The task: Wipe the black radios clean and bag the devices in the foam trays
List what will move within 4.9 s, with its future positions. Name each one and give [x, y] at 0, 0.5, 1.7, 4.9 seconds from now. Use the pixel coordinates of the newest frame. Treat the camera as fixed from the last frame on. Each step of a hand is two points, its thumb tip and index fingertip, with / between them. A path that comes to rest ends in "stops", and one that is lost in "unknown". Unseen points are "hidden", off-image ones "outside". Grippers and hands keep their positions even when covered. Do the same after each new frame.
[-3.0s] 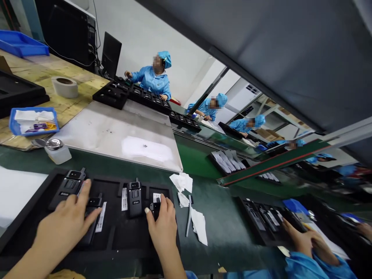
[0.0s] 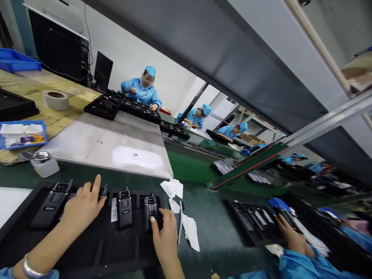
black handheld radio: [125, 208] [127, 207] [101, 215] hidden
left hand: [103, 192]/[98, 175] [136, 201]/[128, 181] [105, 218]/[95, 193] [42, 245]/[54, 219]
right hand: [157, 217]/[158, 210] [158, 221]/[161, 211] [129, 203]/[125, 199] [60, 164]/[49, 165]

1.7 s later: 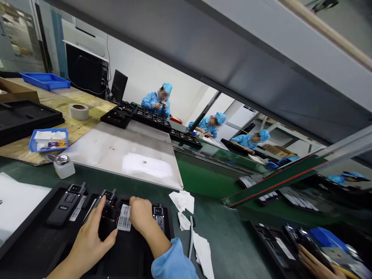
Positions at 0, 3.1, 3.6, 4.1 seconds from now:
small white wiping cloth: hidden [73, 164] [81, 192] [68, 188]
left hand: [111, 223]/[104, 197] [54, 241]/[67, 218] unknown
right hand: [135, 211]/[132, 206] [77, 166]/[68, 166] [83, 190]/[72, 194] [79, 190]/[73, 193]

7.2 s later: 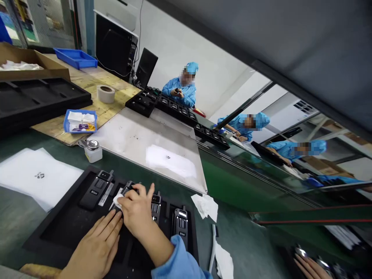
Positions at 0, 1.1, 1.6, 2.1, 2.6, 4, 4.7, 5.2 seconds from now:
black handheld radio: [96, 190] [96, 190] [96, 190] [96, 190] [96, 190] [96, 190] [100, 191] [83, 221]
small white wiping cloth: [119, 201] [160, 201] [153, 217] [182, 228] [198, 242] [187, 214] [192, 229] [138, 221]
left hand: [115, 239]/[127, 224] [151, 253]/[161, 238] [146, 252]/[157, 241] [148, 255]/[159, 242] outside/[192, 265] [175, 271]/[188, 262] [113, 178]/[102, 162] [89, 225]/[68, 200]
right hand: [127, 205]/[121, 203] [163, 202]/[158, 199] [161, 222]/[156, 219] [184, 232]/[178, 227] [199, 244]/[192, 238] [197, 219]/[191, 215] [196, 229]/[194, 224] [143, 218]/[137, 218]

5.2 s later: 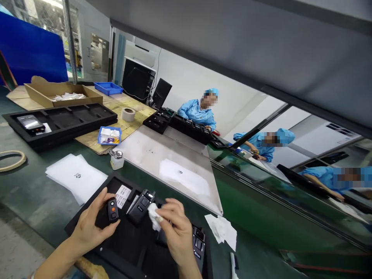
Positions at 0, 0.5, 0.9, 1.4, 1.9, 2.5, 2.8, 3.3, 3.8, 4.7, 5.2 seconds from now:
black handheld radio: [109, 212] [108, 214] [110, 213] [110, 211] [113, 216] [116, 214] [115, 205] [121, 191] stops
black handheld radio: [139, 208] [139, 208] [139, 208] [139, 208] [139, 208] [139, 208] [139, 208] [142, 205] [139, 212] [141, 226] [140, 225]
small white wiping cloth: [155, 216] [126, 190] [123, 189] [118, 190] [114, 199] [140, 201] [155, 204] [180, 234] [191, 238] [150, 211] [146, 216]
left hand: [114, 215]/[104, 190] [114, 215]/[102, 190] [114, 215]/[103, 190] [114, 214]/[100, 188] [116, 215]/[105, 188] [119, 216]/[111, 189] [120, 206]/[111, 181] [147, 191]/[145, 173] [145, 215]/[143, 188] [142, 226]/[140, 199] [142, 226]/[141, 198]
right hand: [159, 214]/[154, 214] [130, 194]/[121, 193] [127, 196]/[117, 195] [123, 193]/[115, 193] [119, 202]/[109, 201] [146, 203]/[137, 206] [159, 204]/[154, 204] [182, 230]/[177, 227] [192, 235]/[190, 233] [155, 214]/[148, 213] [154, 216]/[148, 216]

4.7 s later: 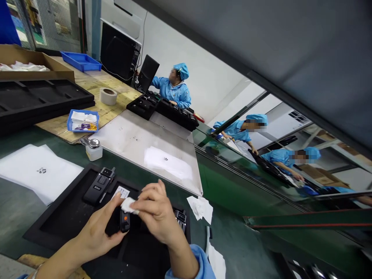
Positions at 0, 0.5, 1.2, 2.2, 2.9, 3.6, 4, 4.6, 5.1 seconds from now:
black handheld radio: [121, 219] [120, 219] [123, 219] [124, 192] stops
black handheld radio: hidden hidden hidden [151, 218] [155, 245] [153, 248] [155, 247] stops
small white wiping cloth: [129, 205] [125, 211] [137, 204] [191, 247] [161, 239] [173, 235] [163, 236] [174, 229] [173, 229]
left hand: [121, 221]/[117, 194] [122, 220]/[119, 193] [124, 220]/[122, 193] [161, 199]/[158, 178] [154, 245]/[158, 213] [153, 251]/[157, 219] [154, 248]/[159, 218] [154, 249]/[162, 220] [155, 250]/[162, 220]
right hand: [135, 207]/[127, 209] [134, 209]/[127, 211] [140, 206]/[134, 206] [195, 245]/[190, 241] [169, 240]/[160, 244] [181, 239]/[172, 241] [172, 237]/[164, 240] [180, 234]/[172, 233] [181, 232]/[173, 231]

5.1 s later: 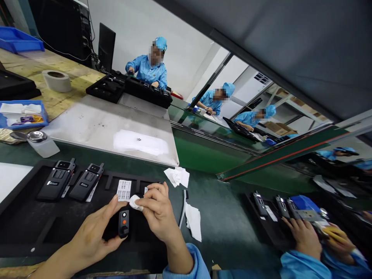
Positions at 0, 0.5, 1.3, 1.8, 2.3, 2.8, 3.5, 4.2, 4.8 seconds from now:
black handheld radio: [122, 222] [114, 197] [121, 188] stops
black handheld radio: [154, 197] [154, 197] [156, 199] [151, 218] [158, 228] [150, 221] [151, 222] [151, 220] hidden
small white wiping cloth: [135, 202] [160, 206] [170, 230] [186, 219] [162, 207] [162, 215] [176, 207] [155, 213] hidden
left hand: [120, 225]/[116, 197] [123, 194]/[109, 168] [160, 192]/[156, 169] [147, 222]/[149, 190] [147, 227]/[155, 200] [146, 223]/[149, 194] [145, 223]/[149, 195] [146, 223]/[151, 193] unknown
right hand: [145, 203]/[135, 203] [165, 207]/[159, 205] [174, 229]/[169, 225] [189, 221]/[185, 220] [165, 202]/[156, 203] [169, 214]/[161, 217] [183, 211]/[176, 209] [163, 214]/[153, 217] unknown

